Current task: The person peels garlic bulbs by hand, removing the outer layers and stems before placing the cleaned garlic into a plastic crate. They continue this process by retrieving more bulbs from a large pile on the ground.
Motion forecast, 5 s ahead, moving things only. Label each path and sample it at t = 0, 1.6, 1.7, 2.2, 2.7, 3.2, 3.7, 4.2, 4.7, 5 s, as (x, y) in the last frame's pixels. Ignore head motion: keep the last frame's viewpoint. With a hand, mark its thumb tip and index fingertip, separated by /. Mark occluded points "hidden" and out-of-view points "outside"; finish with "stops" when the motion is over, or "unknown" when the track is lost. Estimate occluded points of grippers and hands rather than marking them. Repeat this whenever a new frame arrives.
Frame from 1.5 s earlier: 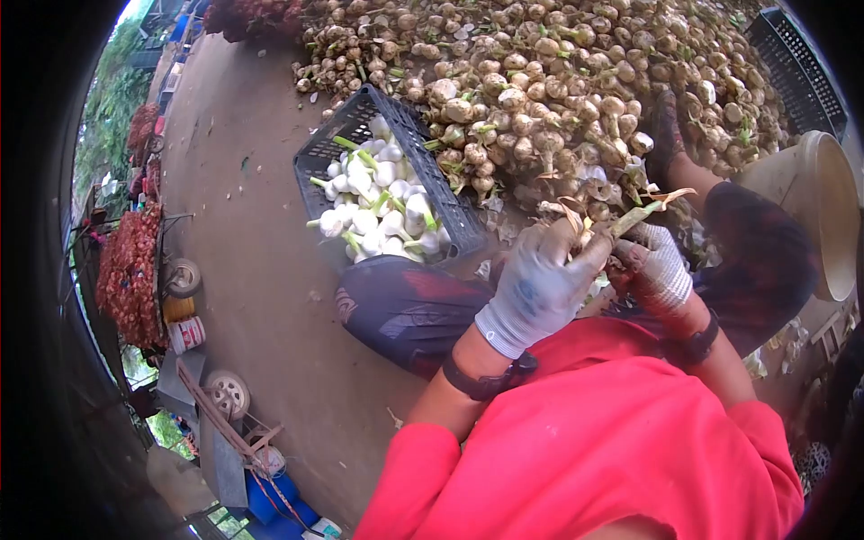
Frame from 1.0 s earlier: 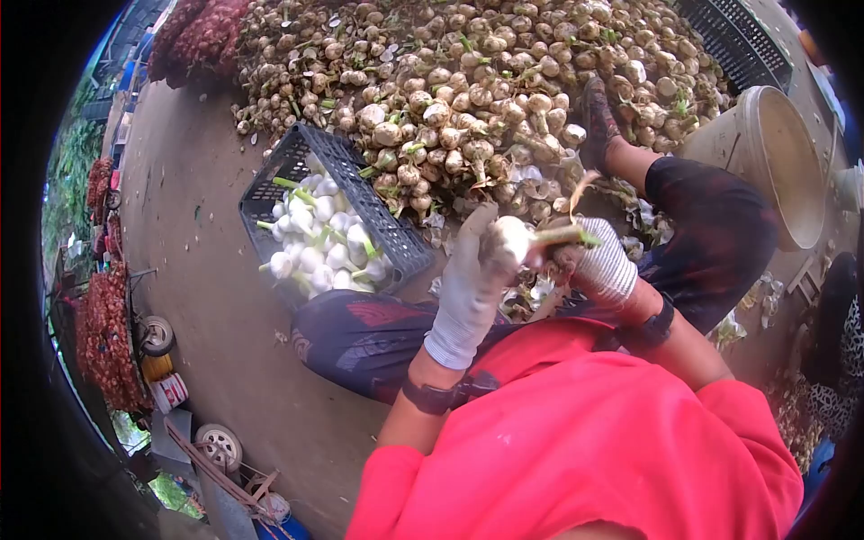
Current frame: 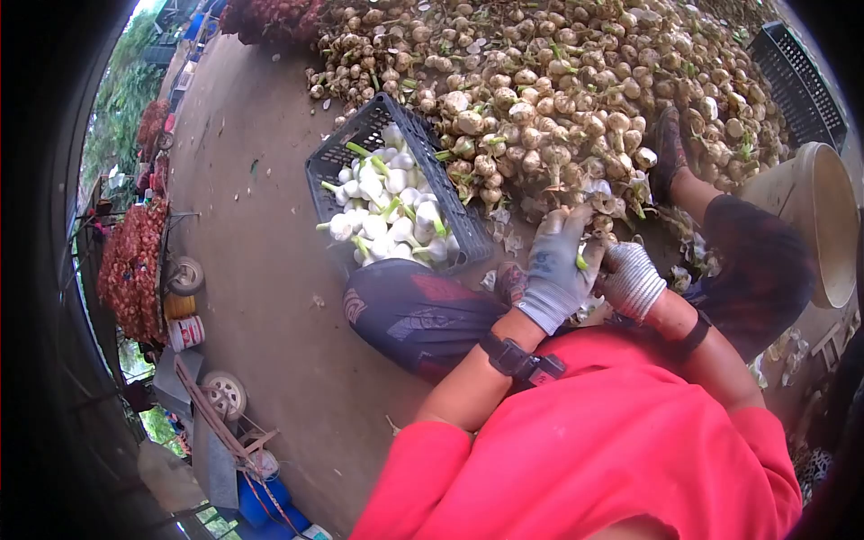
garlic bulb with long stem: (594, 251) (591, 271) (599, 254) (657, 256) (708, 249) hidden hidden hidden hidden hidden
garlic bulb with green stem: hidden hidden hidden hidden hidden hidden (582, 230) (609, 278) (611, 263) (608, 236)
left hand: (601, 240)/(588, 209) (581, 257)/(578, 226) (578, 264)/(572, 225) (418, 246)/(413, 241) (679, 228)/(671, 233) (596, 249)/(585, 234) (586, 226)/(584, 211) (607, 297)/(618, 224) (594, 257)/(592, 225) (620, 265)/(597, 217)
right hand: (583, 277)/(587, 266) (598, 270)/(584, 226) (591, 277)/(576, 232) (649, 267)/(633, 239) (706, 258)/(688, 222) (816, 238)/(832, 210) (648, 220)/(636, 209) (627, 269)/(620, 281) (650, 272)/(633, 268) (602, 281)/(586, 283)

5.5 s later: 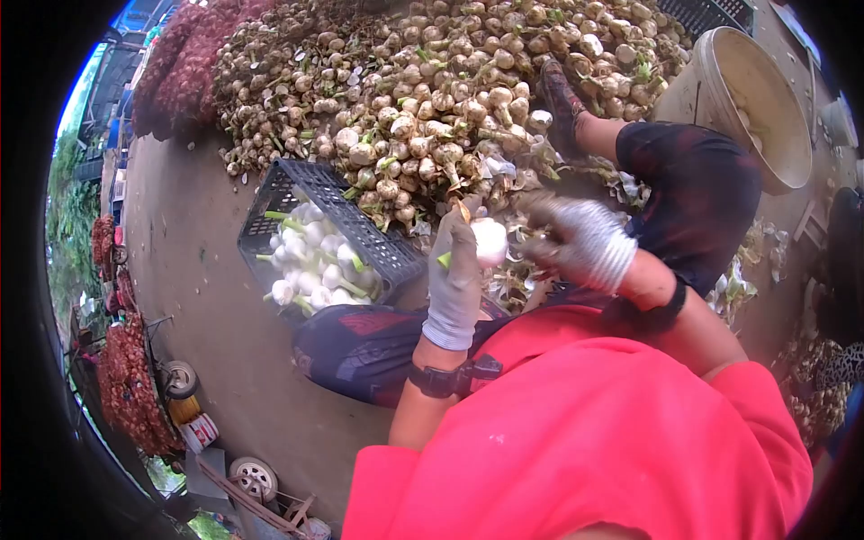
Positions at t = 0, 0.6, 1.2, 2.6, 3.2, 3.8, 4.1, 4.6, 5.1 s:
garlic bulb with green stem: (486, 242) (483, 285) (476, 253) hidden hidden hidden hidden hidden hidden
garlic bulb with green stem: hidden hidden hidden (487, 226) (493, 263) (478, 259) (463, 247) (481, 239) (486, 315)
left hand: (466, 223)/(472, 200) (471, 272)/(471, 214) (440, 242)/(461, 213) (498, 239)/(477, 190) (511, 272)/(485, 224) (467, 238)/(463, 230) (428, 244)/(436, 235) (495, 262)/(492, 251) (454, 337)/(444, 312)
right hand: (527, 247)/(523, 219) (514, 244)/(517, 239) (480, 286)/(466, 261) (530, 177)/(500, 153) (509, 230)/(518, 261) (486, 267)/(478, 282) (654, 172)/(636, 162) (508, 253)/(518, 251) (522, 260)/(525, 254)

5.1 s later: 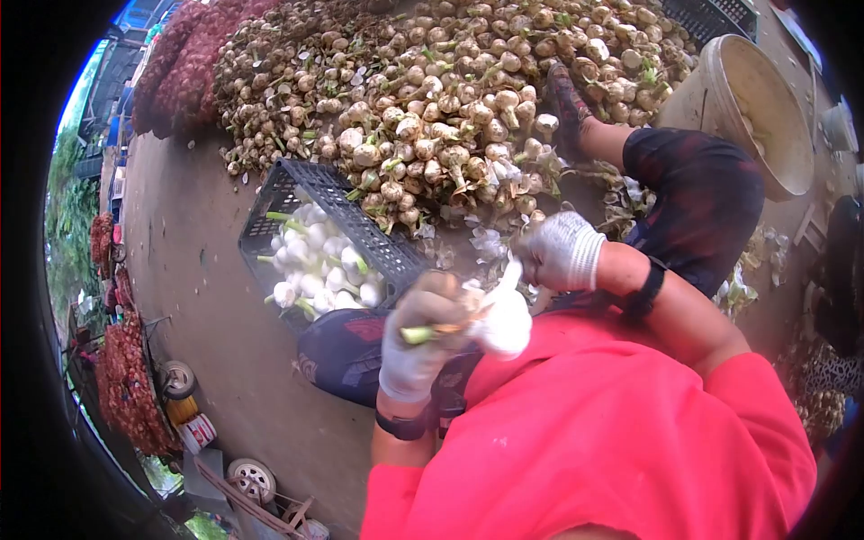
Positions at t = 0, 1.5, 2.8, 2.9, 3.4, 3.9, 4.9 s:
garlic bulb with green stem: hidden (501, 235) (513, 233) (494, 233) (497, 237) (464, 256) (456, 284)
left hand: (470, 344)/(460, 320) (514, 257)/(479, 199) (467, 239)/(476, 229) (455, 242)/(461, 232) (515, 266)/(513, 251) (454, 293)/(451, 277) (435, 310)/(432, 320)
right hand: (532, 266)/(535, 260) (566, 190)/(539, 215) (601, 236)/(588, 223) (605, 220)/(609, 213) (533, 261)/(538, 257) (530, 241)/(528, 234) (575, 227)/(572, 218)

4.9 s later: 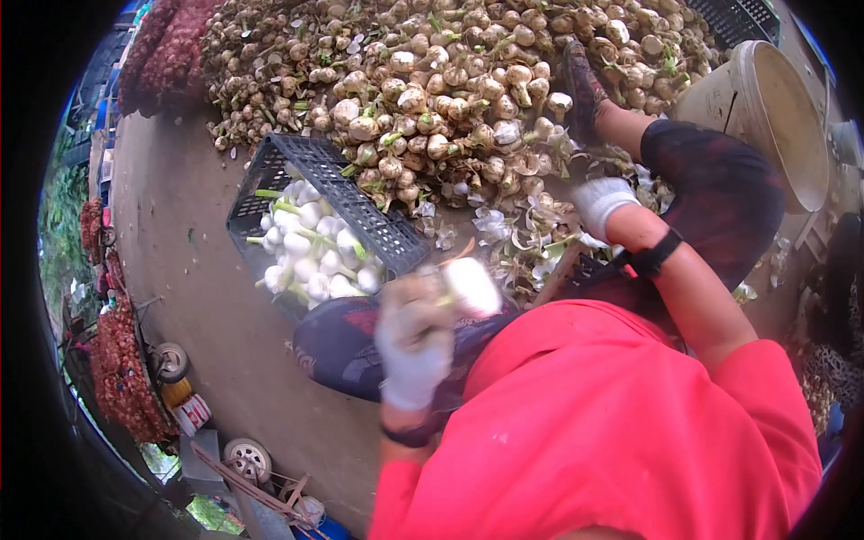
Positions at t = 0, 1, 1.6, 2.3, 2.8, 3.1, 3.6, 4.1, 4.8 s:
garlic bulb with green stem: hidden (500, 210) (507, 267) (499, 256) (497, 249) (488, 245) (525, 253) (517, 253) (519, 309)
left hand: (447, 314)/(445, 328) (510, 223)/(492, 188) (520, 296)/(498, 226) (473, 245)/(482, 238) (498, 243)/(495, 237) (468, 257)/(466, 248) (504, 281)/(502, 272) (529, 293)/(540, 284) (480, 321)/(494, 326)
right hand: (590, 218)/(586, 208) (543, 199)/(523, 177) (550, 243)/(532, 247) (543, 257)/(529, 265) (547, 240)/(529, 216) (592, 216)/(582, 186) (602, 191)/(603, 172) (540, 276)/(542, 271) (556, 239)/(543, 222)

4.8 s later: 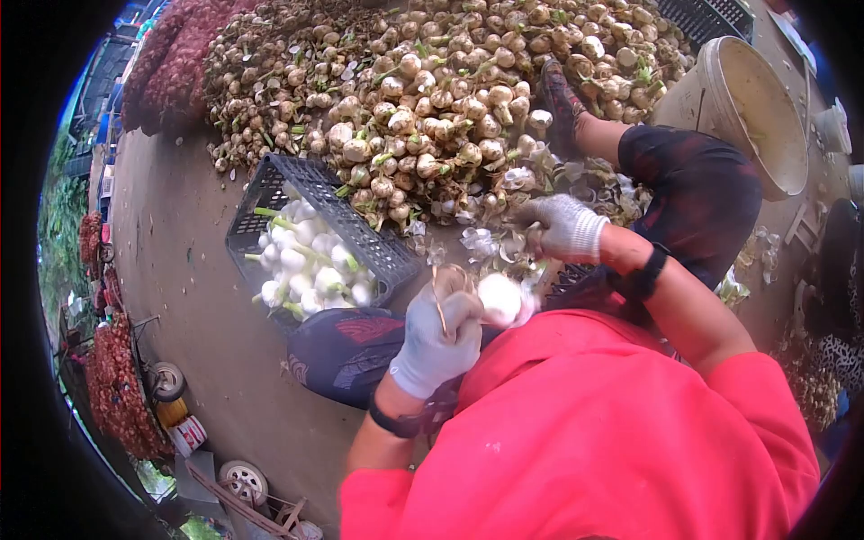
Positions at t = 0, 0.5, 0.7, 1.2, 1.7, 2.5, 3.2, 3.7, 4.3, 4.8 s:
garlic bulb with green stem: (498, 300) (469, 291) (445, 291) hidden hidden hidden hidden hidden hidden hidden
garlic bulb with green stem: hidden hidden hidden hidden hidden (511, 243) (514, 224) (486, 202) (493, 260) (483, 221)
left hand: (463, 314)/(475, 316) (438, 284)/(441, 279) (425, 282)/(426, 284) (386, 284)/(369, 264) (466, 228)/(443, 206) (520, 256)/(510, 201) (474, 231)/(487, 205) (461, 215)/(489, 195) (470, 252)/(501, 244) (471, 232)/(460, 193)
right hand: (535, 240)/(523, 227) (539, 318)/(508, 316) (559, 224)/(546, 207) (560, 238)/(568, 229) (462, 181)/(453, 167) (527, 199)/(531, 237) (541, 247)/(522, 237) (613, 315)/(584, 301) (515, 254)/(504, 244) (522, 226)/(510, 232)

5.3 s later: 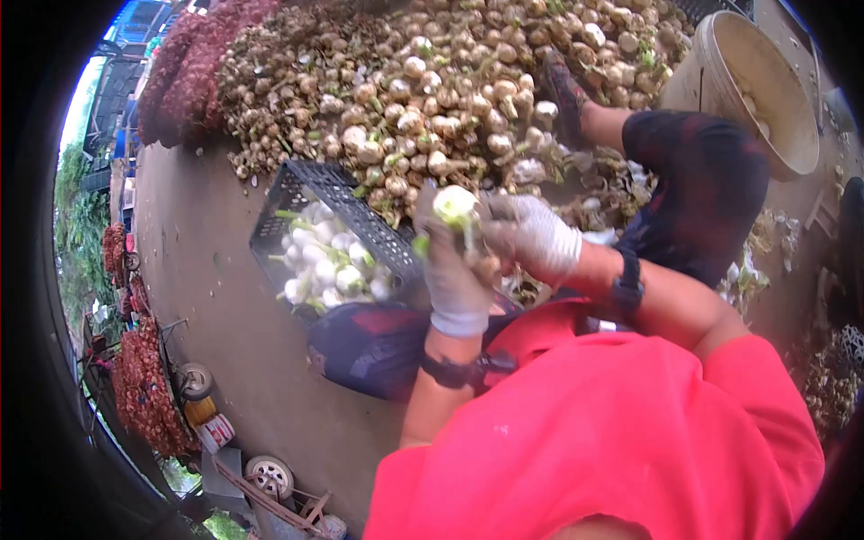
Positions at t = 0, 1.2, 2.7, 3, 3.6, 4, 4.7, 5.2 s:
garlic bulb with green stem: (455, 209) (486, 240) hidden hidden hidden hidden hidden hidden
garlic bulb with green stem: hidden hidden hidden hidden (494, 209) (503, 231) (508, 240) (505, 210)
left hand: (475, 224)/(428, 187) (463, 222)/(479, 207) (384, 241)/(355, 221) (457, 202)/(441, 189) (511, 234)/(472, 184) (530, 264)/(488, 201) (497, 239)/(506, 207) (509, 227)/(495, 181)
right hand: (482, 235)/(479, 241) (504, 223)/(507, 214) (502, 173)/(492, 162) (454, 167)/(454, 165) (511, 182)/(512, 213) (541, 217)/(527, 229) (534, 231)/(525, 230) (540, 225)/(525, 233)

